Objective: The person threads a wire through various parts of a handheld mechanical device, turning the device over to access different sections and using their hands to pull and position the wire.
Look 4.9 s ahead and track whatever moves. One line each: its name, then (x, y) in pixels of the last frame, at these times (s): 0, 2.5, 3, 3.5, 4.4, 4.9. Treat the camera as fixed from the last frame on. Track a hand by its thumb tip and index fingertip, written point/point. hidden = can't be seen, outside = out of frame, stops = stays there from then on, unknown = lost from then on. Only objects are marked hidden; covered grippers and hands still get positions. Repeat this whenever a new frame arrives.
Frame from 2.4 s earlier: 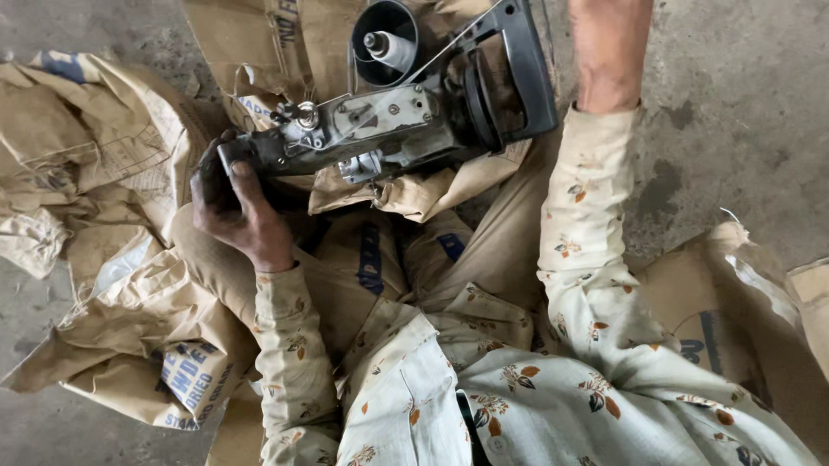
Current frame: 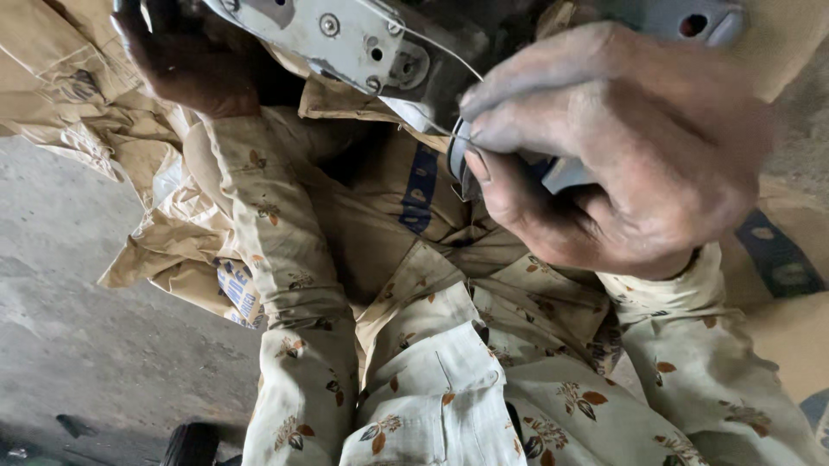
grey and black portable bag-stitching machine: (434, 52) (476, 87) (474, 82) (460, 75) (420, 47) (417, 28)
thin white thread: (453, 65) hidden hidden hidden (126, 9) (135, 30)
left hand: (123, 8)/outside (127, 20)/outside (115, 16)/outside (91, 27)/outside (32, 86)/(98, 29) (100, 54)/(201, 38)

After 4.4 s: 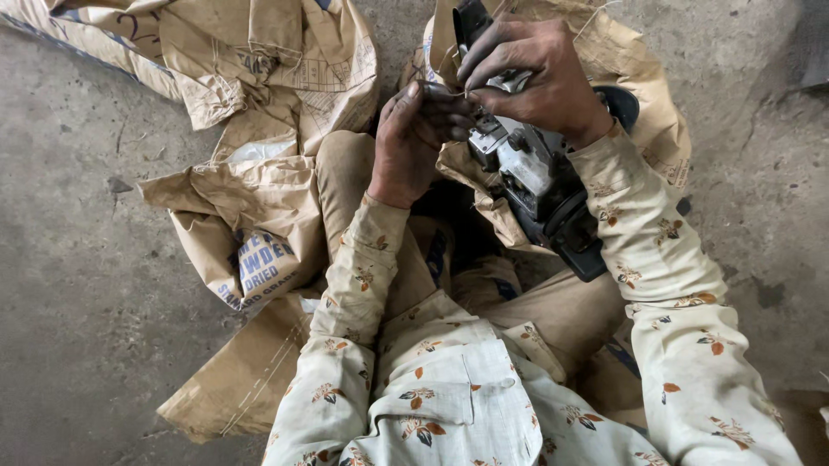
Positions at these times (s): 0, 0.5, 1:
left hand: (409, 87)/(442, 93) (435, 97)/(457, 118) (450, 107)/(455, 111)
right hand: (474, 94)/(475, 88) (462, 109)/(463, 99) (468, 106)/(470, 101)

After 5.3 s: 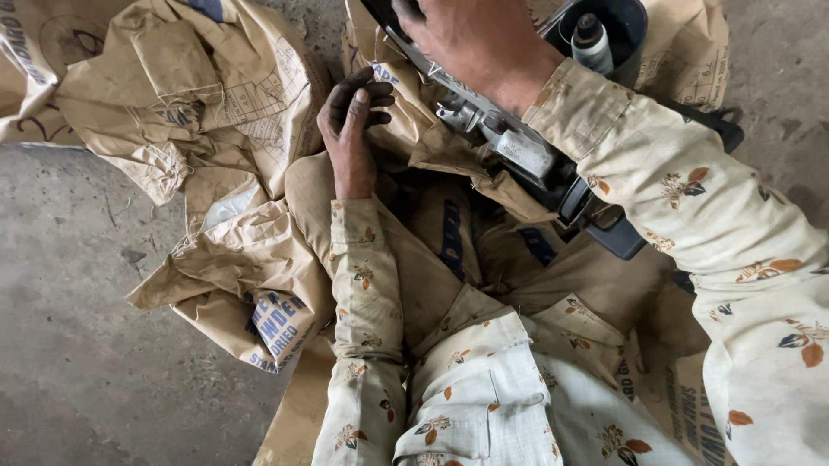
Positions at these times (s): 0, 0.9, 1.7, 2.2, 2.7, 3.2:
grey and black portable bag-stitching machine: hidden (530, 133) (528, 126) (526, 124) (500, 135) (476, 144)
left hand: (360, 89)/(368, 69) (363, 81)/(373, 62) (365, 81)/(376, 61) (365, 88)/(377, 68) (375, 95)/(386, 74) (357, 159)/(368, 149)

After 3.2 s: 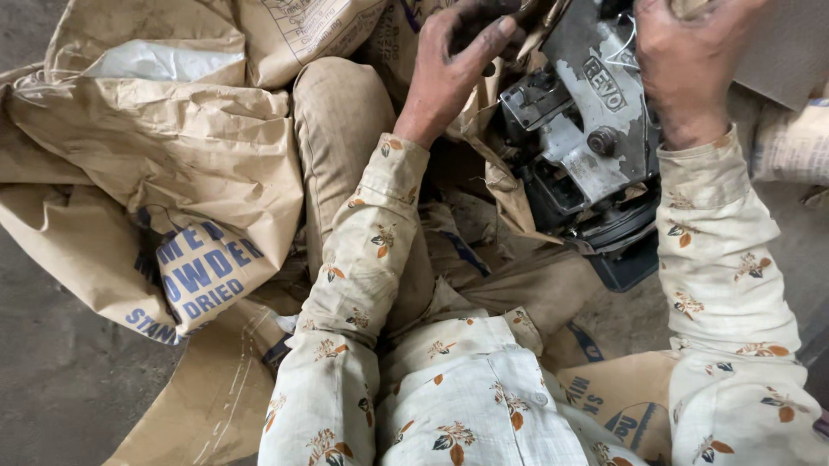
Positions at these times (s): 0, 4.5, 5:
grey and black portable bag-stitching machine: (606, 136) (562, 150) (540, 130)
thin white thread: (622, 49) (580, 58) outside
left hand: (506, 23)/(505, 15) (521, 10)/(513, 12) unknown
right hand: (655, 13)/outside outside outside

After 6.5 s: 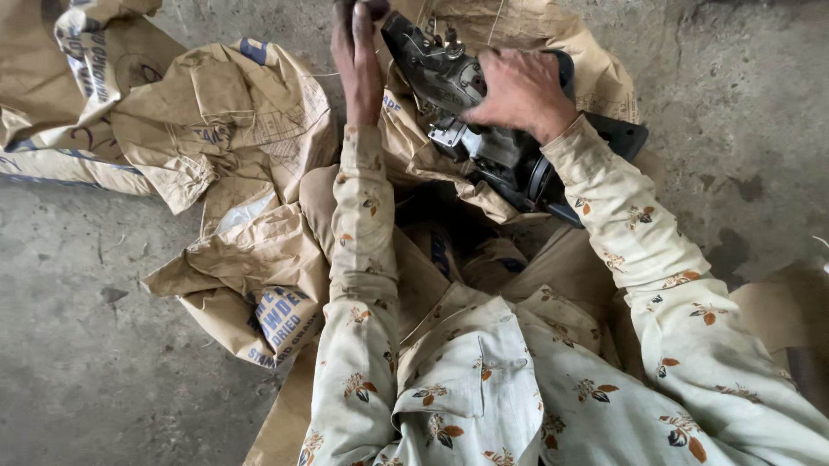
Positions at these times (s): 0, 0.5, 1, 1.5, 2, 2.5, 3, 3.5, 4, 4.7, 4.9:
grey and black portable bag-stitching machine: (499, 129) (516, 116) (555, 52) (514, 114) (519, 110) (513, 123) (522, 113) (520, 122) (520, 115) (511, 102) (511, 102)
thin white thread: (330, 74) (370, 61) (437, 84) (531, 117) (531, 117) (533, 131) (550, 75) (555, 111) (633, 46) (591, 96) (596, 87)
left hand: (357, 20)/outside outside outside (625, 213)/(633, 189) (617, 230)/(626, 206) (622, 229)/(637, 201) (619, 231)/(630, 208) (625, 235)/(623, 215) (611, 269)/(629, 216) (535, 115)/(572, 94) (560, 115)/(575, 114)
right hand: (466, 114)/(493, 68) (496, 93)/(512, 57) (568, 58)/(620, 26) (527, 134)/(555, 122) (553, 90)/(562, 78) (481, 74)/(493, 76) outside (559, 72)/(547, 66) (660, 42)/(660, 38) (632, 91)/(617, 57) (636, 76)/(620, 41)

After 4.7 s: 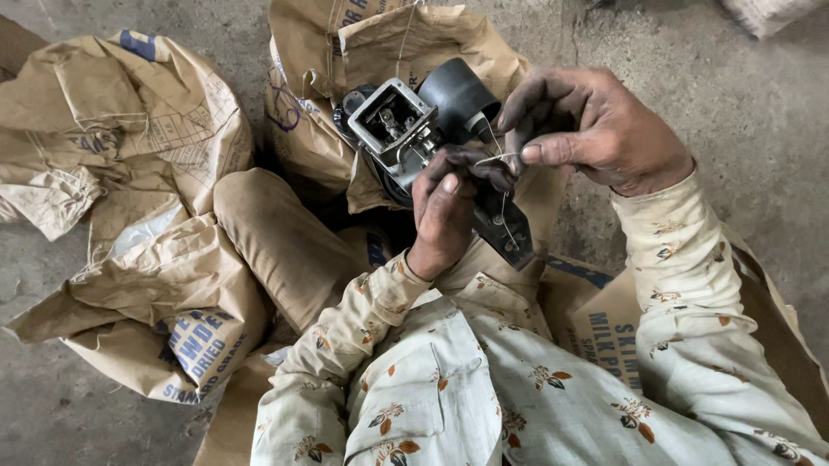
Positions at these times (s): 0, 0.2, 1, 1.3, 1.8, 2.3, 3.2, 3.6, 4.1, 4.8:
grey and black portable bag-stitching machine: (434, 158) (434, 158) (434, 158) (434, 158) (434, 158) (434, 165) (419, 167) (416, 168) (421, 172) (428, 176)
thin white thread: (496, 158) (500, 148) (488, 181) (488, 183) (476, 160) (472, 176) (463, 178) stops
left hand: (449, 181)/(481, 155) (473, 176)/(488, 172) (483, 185)/(484, 191) (479, 186)/(492, 190) (426, 227)/(447, 223) (508, 272)/(468, 240) (505, 270)/(449, 232) (507, 269)/(450, 233) (512, 271)/(456, 233) (466, 245)/(462, 233)
right hand: (528, 156)/(509, 126) (530, 141)/(511, 109) (500, 189)/(482, 174) (499, 181)/(495, 164) (476, 146)/(486, 137) (467, 149)/(455, 144) (455, 161)/(447, 152) (456, 166)/(449, 154) (448, 170)/(452, 160) (449, 169)/(450, 162)

